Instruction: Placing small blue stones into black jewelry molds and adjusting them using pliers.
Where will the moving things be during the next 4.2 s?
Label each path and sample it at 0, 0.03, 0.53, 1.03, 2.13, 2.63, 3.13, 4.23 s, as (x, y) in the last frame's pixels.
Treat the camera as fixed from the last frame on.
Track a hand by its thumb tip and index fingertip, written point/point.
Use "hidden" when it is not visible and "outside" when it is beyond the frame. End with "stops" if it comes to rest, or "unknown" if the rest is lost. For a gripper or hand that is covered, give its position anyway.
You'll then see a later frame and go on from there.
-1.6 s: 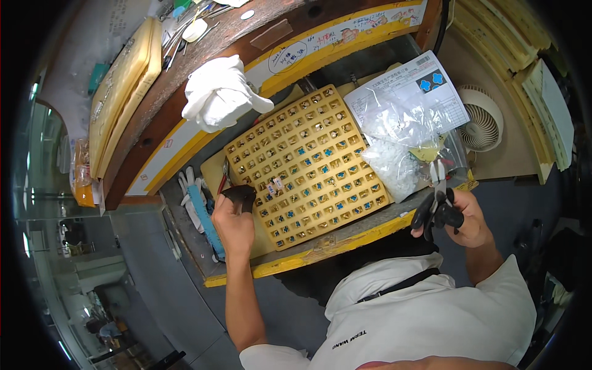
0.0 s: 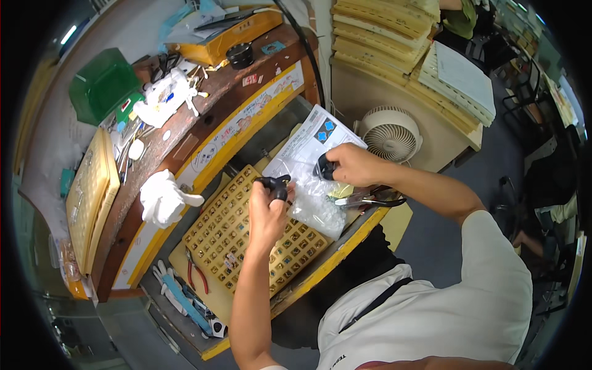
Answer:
small gold jewelry piece: (286, 183) (284, 182) hidden hidden (260, 217) (292, 253) (307, 246) (302, 249)
clear plastic bag of stones: (305, 183) (306, 183) (302, 185) (298, 193) (304, 179) stops
left hand: (281, 189)/(279, 188) (280, 188)/(278, 188) (271, 203)/(271, 192) (262, 197)/(262, 194) (261, 223)/(249, 212) (286, 264)/(277, 256) (310, 264)/(296, 252) (307, 263)/(295, 255)
right hand: (335, 174)/(332, 171) (334, 176)/(331, 173) (311, 179)/(311, 178) (298, 188)/(298, 181) (356, 176)/(351, 166) (310, 256)/(300, 247) (318, 250)/(309, 244) (310, 253)/(303, 244)

